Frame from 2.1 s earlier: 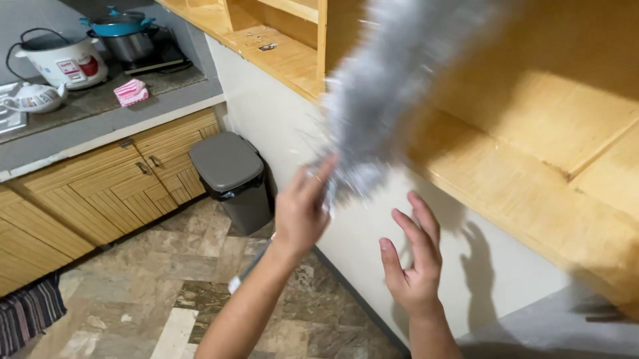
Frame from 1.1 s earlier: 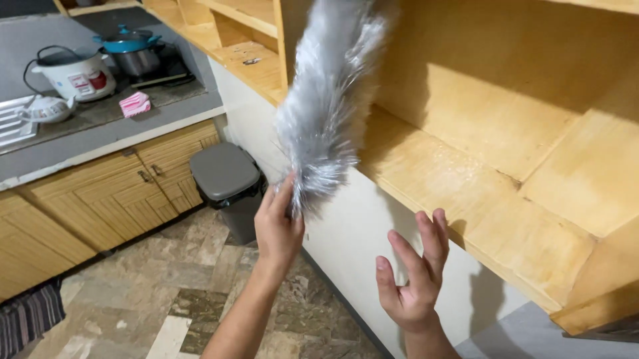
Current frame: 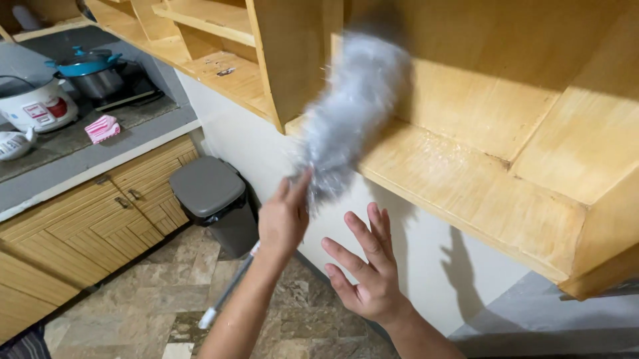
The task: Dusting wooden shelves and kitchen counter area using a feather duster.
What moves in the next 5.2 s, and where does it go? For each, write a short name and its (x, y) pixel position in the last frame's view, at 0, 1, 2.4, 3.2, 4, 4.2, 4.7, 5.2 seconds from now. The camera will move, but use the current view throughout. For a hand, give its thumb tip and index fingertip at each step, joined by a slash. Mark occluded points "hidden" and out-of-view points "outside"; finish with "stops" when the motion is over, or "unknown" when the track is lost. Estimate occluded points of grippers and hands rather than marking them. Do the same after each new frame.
gray feather duster: (326, 160) (410, 172) (277, 152) (266, 167) (254, 180) (262, 174) (243, 166) (307, 208)
left hand: (297, 195)/(306, 169) (363, 205)/(381, 176) (254, 179)/(260, 153) (238, 190)/(241, 170) (220, 190)/(230, 174) (234, 181)/(237, 169) (214, 186)/(222, 167) (253, 223)/(276, 201)
right hand: (326, 263)/(321, 243) (358, 277)/(357, 257) (341, 268)/(336, 255) (322, 265)/(315, 254) (319, 273)/(311, 261) (314, 273)/(305, 262) (309, 275)/(303, 262) (297, 298)/(291, 285)

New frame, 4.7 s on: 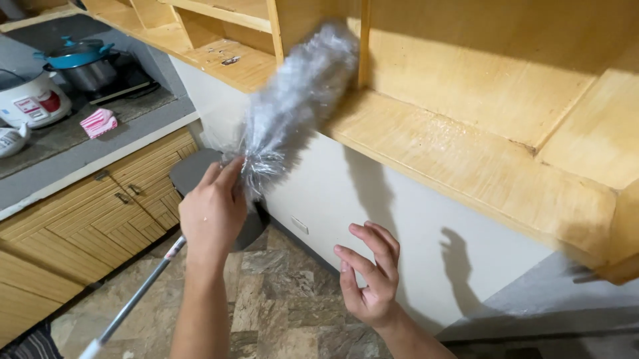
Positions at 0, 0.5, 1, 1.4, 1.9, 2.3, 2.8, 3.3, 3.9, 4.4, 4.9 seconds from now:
gray feather duster: (264, 155) (335, 195) (308, 175) (316, 187) (362, 210) (362, 211) (347, 203) (411, 277) (389, 228) (342, 203) (349, 218)
left hand: (236, 176)/(242, 156) (280, 212)/(304, 189) (282, 190)/(287, 172) (282, 210)/(290, 184) (314, 235)/(329, 210) (336, 231)/(337, 211) (325, 219)/(329, 199) (338, 292)/(375, 266) (347, 249)/(362, 227) (316, 223)/(322, 202) (302, 240)/(325, 219)
right hand: (341, 262)/(335, 249) (332, 285)/(327, 272) (337, 304)/(330, 291) (376, 328)/(370, 313) outside/(394, 349) outside outside outside outside outside outside

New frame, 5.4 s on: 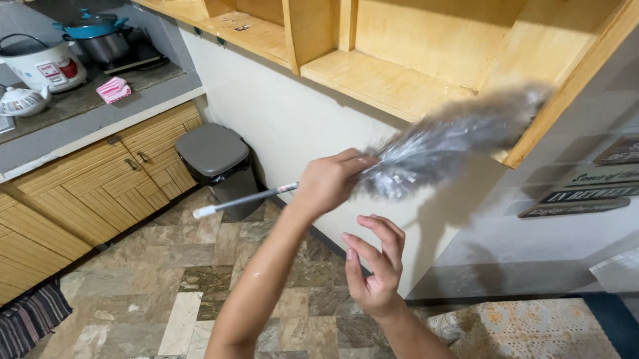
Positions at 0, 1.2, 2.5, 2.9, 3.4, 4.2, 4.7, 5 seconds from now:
gray feather duster: (397, 164) (283, 96) (274, 81) (315, 115) (325, 105) (353, 110) (322, 119) (342, 123)
left hand: (352, 175)/(372, 161) (258, 106)/(266, 97) (252, 104)/(261, 91) (288, 125)/(299, 114) (300, 121)/(311, 112) (322, 127)/(336, 120) (290, 131)/(305, 115) (314, 132)/(327, 125)
right hand: (348, 250)/(344, 235) (358, 191)/(352, 176) (333, 165)/(336, 142) (326, 175)/(327, 153) (329, 181)/(329, 160) (336, 184)/(336, 164) (338, 186)/(338, 167) (346, 180)/(350, 161)

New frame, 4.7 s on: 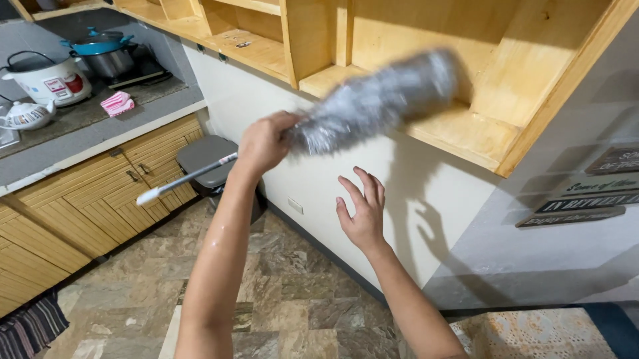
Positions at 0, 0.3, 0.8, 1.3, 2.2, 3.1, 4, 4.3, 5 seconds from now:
gray feather duster: (321, 130) (341, 134) (347, 133) (383, 166) (431, 125) (390, 168) (305, 115) (319, 102) (312, 117)
left hand: (290, 142)/(304, 126) (314, 143)/(326, 136) (308, 145)/(329, 129) (340, 161)/(363, 153) (380, 147)/(405, 127) (342, 175)/(360, 161) (312, 162)/(299, 135) (282, 206)/(278, 188) (306, 226)/(307, 216)
right hand: (338, 197)/(338, 177) (346, 190)/(350, 171) (359, 203)/(359, 186) (356, 207)/(353, 190) (361, 207)/(358, 194) (354, 201)/(367, 185) (313, 157)/(313, 144) (320, 137)/(320, 119) (303, 158)/(318, 142)

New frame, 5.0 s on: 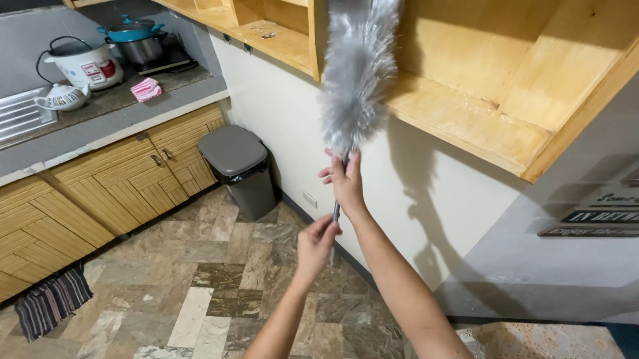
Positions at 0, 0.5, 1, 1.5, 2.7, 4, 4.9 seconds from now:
gray feather duster: (349, 115) (359, 96) (385, 107) (396, 109) (405, 146) (361, 130) (398, 158)
left hand: (337, 226)/(338, 216) (327, 230)/(336, 227) (322, 223)/(330, 216) (327, 226)/(332, 216) (325, 241)/(323, 225) (314, 249)/(312, 235) (316, 253)/(317, 240)
right hand: (337, 156)/(353, 140) (348, 147)/(349, 135) (353, 160)/(358, 146) (369, 165)/(374, 148) (364, 198)/(373, 179) (331, 169)/(321, 178) (326, 177)/(322, 182)

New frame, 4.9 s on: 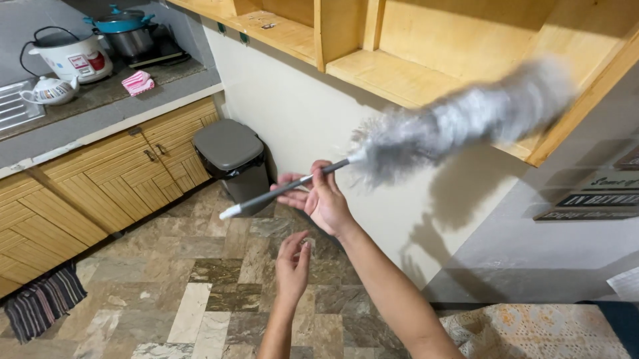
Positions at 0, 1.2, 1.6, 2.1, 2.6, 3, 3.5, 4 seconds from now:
gray feather duster: (389, 148) (378, 136) (363, 166) (306, 165) (263, 159) (212, 123) (199, 78) (182, 10)
left hand: (309, 246)/(309, 234) (311, 248)/(311, 236) (304, 249)/(304, 236) (307, 269)/(309, 262) (266, 225)/(259, 213) (207, 178)/(204, 163) (180, 127)/(180, 116) (154, 59)/(155, 46)
right hand: (318, 169)/(313, 174) (310, 165)/(308, 164) (279, 194)/(279, 195) (296, 216)/(294, 216) (256, 213)/(256, 212) (225, 178)/(223, 168) (231, 125)/(230, 113) (233, 104)/(230, 93)

